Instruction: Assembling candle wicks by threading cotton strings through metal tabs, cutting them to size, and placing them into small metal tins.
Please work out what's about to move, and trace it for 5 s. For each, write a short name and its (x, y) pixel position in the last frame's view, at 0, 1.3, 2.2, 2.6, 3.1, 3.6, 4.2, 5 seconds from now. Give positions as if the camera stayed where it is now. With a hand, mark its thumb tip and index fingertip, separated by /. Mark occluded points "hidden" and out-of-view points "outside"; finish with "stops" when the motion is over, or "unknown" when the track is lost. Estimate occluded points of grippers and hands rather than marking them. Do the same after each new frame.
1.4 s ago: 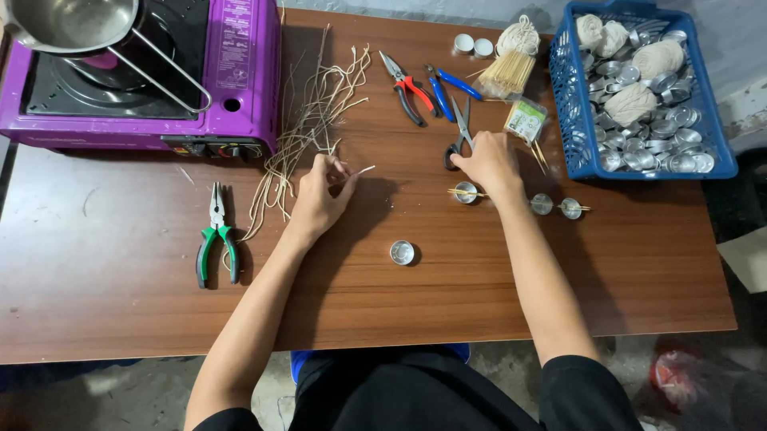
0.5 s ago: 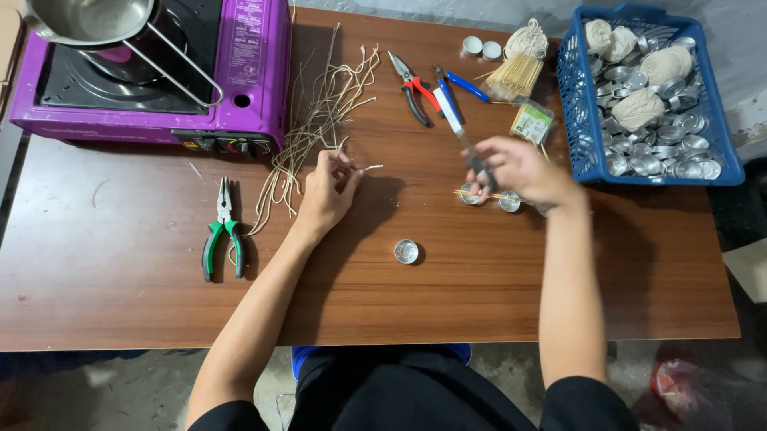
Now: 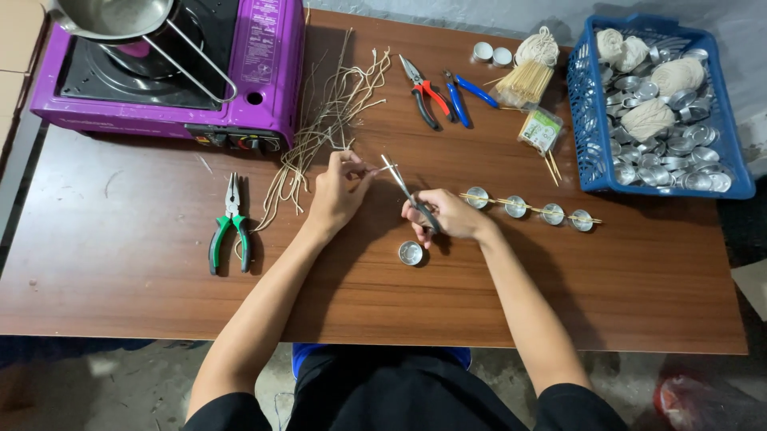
black-handled scissors: (410, 198) (403, 199) (410, 194) (514, 129) (505, 133) (490, 128) stops
length of cotton string: (375, 171) (382, 175) hidden hidden hidden (357, 174) stops
short white wick piece: hidden (399, 175) (393, 178) (393, 178) (397, 178) (395, 204) (391, 238) (389, 244)
left hand: (375, 176)/(356, 161) (385, 179)/(368, 164) (370, 175)/(361, 162) (370, 178)/(366, 170) (390, 187)/(388, 185) (381, 222)/(373, 210) (392, 250)/(392, 230) (385, 252)/(381, 240)
right hand: (404, 214)/(405, 218) (397, 222)/(409, 228) (400, 213)/(406, 221) (497, 153)/(515, 135) (506, 154)/(504, 134) (492, 148)/(498, 138) (547, 172)/(561, 172) (558, 172)/(565, 174)

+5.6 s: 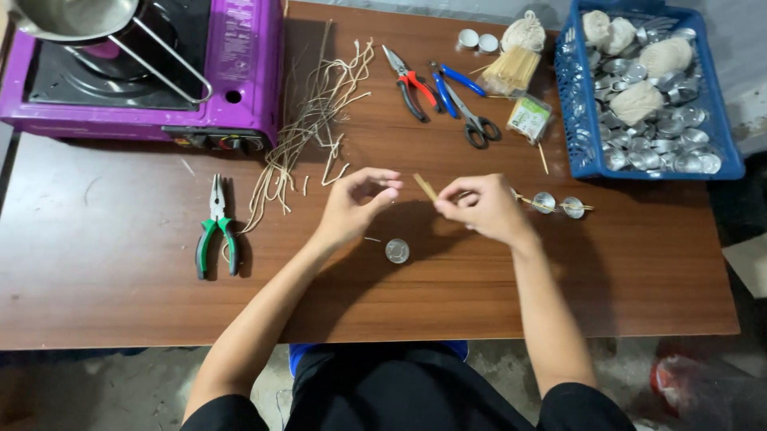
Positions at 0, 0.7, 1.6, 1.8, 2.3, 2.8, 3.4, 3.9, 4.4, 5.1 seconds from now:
blue-handled wire cutters: (452, 85) (452, 85) (452, 85) (452, 85) (452, 85) (452, 85) (452, 85) (450, 83) (465, 76) (388, 147)
pair of wooden toothpicks: (428, 189) (397, 194) (394, 198) (392, 194) (350, 208) stops
left hand: (400, 195)/(400, 173) (399, 192)/(392, 174) (390, 199)/(388, 182) (393, 194)/(391, 187) (353, 206)/(343, 187) (313, 135)/(311, 130) (332, 151)/(331, 148) (327, 151)/(323, 148) (327, 144)/(324, 146) (334, 156)/(332, 152)
right hand: (442, 207)/(438, 202) (403, 198)/(398, 195) (398, 205)/(393, 195) (393, 198)/(389, 189) (416, 187)/(413, 181) (434, 177)/(432, 176) (470, 153)/(477, 144) (439, 117)/(468, 73) (459, 105)/(487, 70) (395, 171)/(405, 139)

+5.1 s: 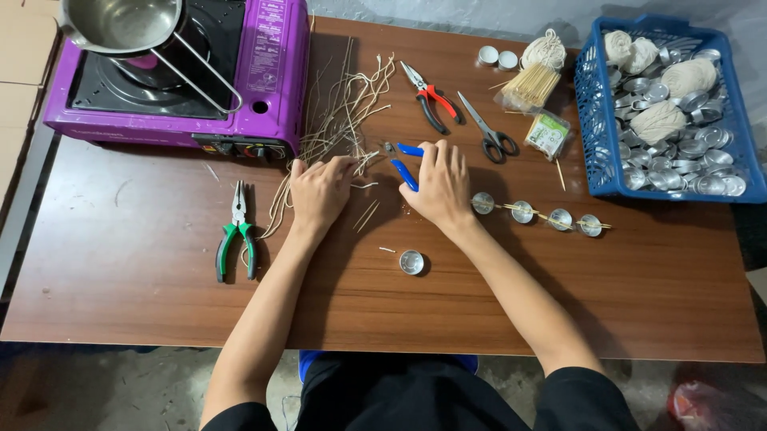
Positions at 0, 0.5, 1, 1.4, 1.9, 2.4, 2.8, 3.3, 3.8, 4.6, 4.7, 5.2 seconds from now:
blue-handled wire cutters: (406, 160) (403, 164) (406, 166) (404, 165) (405, 166) (404, 167) (402, 164) (420, 145) (491, 102) (487, 115) stops
short thin wire piece: hidden hidden hidden hidden hidden hidden hidden (356, 151) (353, 147) (372, 167) (378, 172) (394, 186)
left hand: (353, 167)/(352, 163) (354, 164)/(350, 161) (352, 164)/(350, 160) (353, 164)/(351, 161) (353, 163)/(353, 160) (353, 163)/(352, 160) (352, 164)/(351, 162) (355, 160)/(355, 156) (342, 153)/(346, 154) (373, 173)/(371, 169) (376, 178)/(377, 172) (386, 191)/(387, 186)
right hand: (412, 183)/(424, 153) (399, 184)/(417, 163) (401, 184)/(420, 165) (402, 181)/(417, 163) (398, 181)/(415, 165) (396, 180)/(416, 177) (396, 175)/(417, 173) (411, 163)/(435, 148) (477, 114)/(514, 96) (413, 158)/(407, 136) (401, 168)/(398, 155) (403, 183)/(405, 184)

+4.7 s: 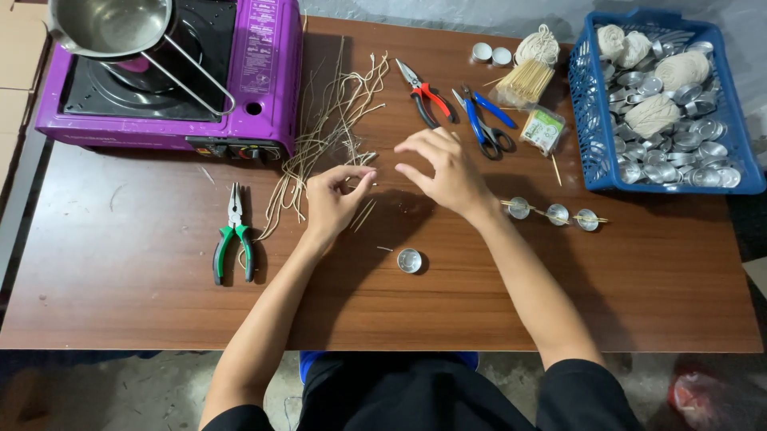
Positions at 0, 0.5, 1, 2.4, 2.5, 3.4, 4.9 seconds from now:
pair of wooden toothpicks: (363, 215) (363, 215) (363, 215) (364, 203) (366, 199) (403, 200) (404, 212)
short thin wire piece: (375, 171) (392, 185) (410, 198) (423, 190) (421, 190) (407, 197) (408, 205)
left hand: (373, 177)/(374, 171) (383, 190)/(384, 184) (385, 196)/(380, 191) (350, 210)/(349, 205) (353, 206)/(349, 202) (405, 201)/(403, 196) (406, 215)/(405, 205)
right hand: (398, 167)/(395, 153) (400, 181)/(402, 183) (413, 199)/(414, 198) (431, 194)/(428, 190) (428, 195)/(426, 190) (409, 197)/(407, 192) (410, 209)/(406, 203)

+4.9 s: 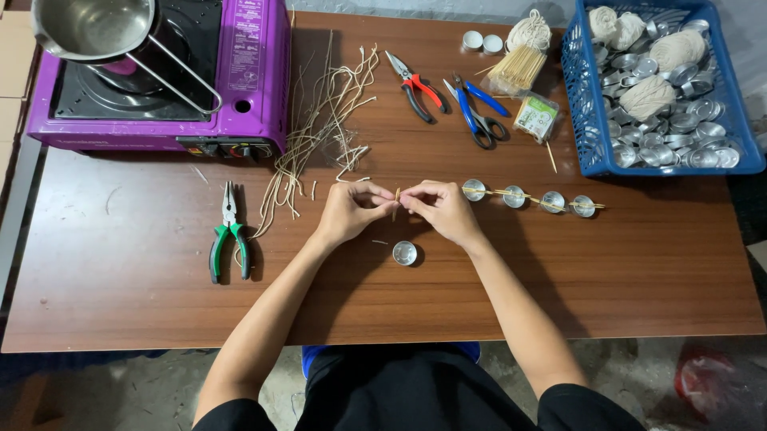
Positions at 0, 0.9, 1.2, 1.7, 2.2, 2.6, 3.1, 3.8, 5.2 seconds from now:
pair of wooden toothpicks: (395, 205) (399, 196) (398, 197) (402, 192) (403, 194) (405, 191) (401, 189) stops
short thin wire piece: (399, 198) (402, 197) (400, 198) (405, 200) (408, 206) (410, 211) (414, 218) (402, 205) (411, 163)
right hand: (401, 202)/(397, 197) (404, 199)/(399, 193) (403, 199)/(400, 191) (406, 194)/(400, 191) (407, 193)/(403, 194) (409, 185)/(404, 189) (402, 194)/(393, 189) (405, 199)/(396, 188) (414, 184)/(409, 186)

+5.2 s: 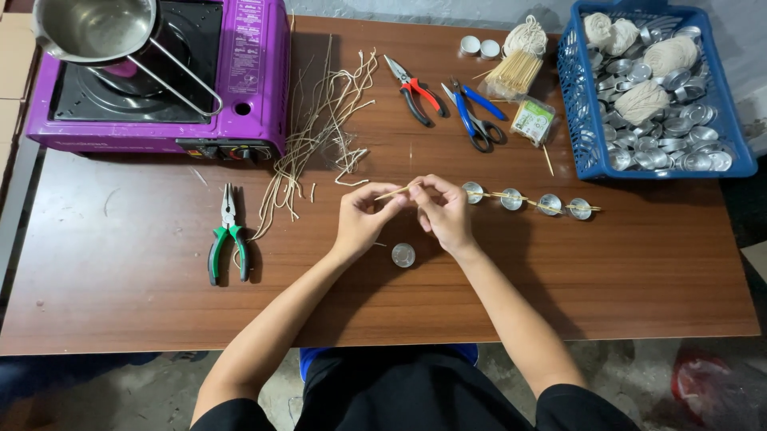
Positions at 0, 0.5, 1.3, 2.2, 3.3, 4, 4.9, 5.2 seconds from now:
short thin wire piece: (410, 165) (403, 203) (388, 223) (402, 206) (399, 196) (398, 199) hidden hidden
left hand: (407, 201)/(403, 188) (400, 199)/(405, 195) (403, 194)/(397, 182) (402, 206)/(403, 197) (402, 192)/(402, 187) (401, 189)/(400, 180) (393, 185)/(395, 182) (393, 188)/(395, 184)
right hand: (413, 185)/(408, 188) (406, 198)/(404, 197) (405, 192)/(401, 191) (406, 210)/(406, 201) (405, 193)/(402, 187) (407, 188)/(405, 181) (401, 197)/(397, 195) (401, 200)/(397, 197)

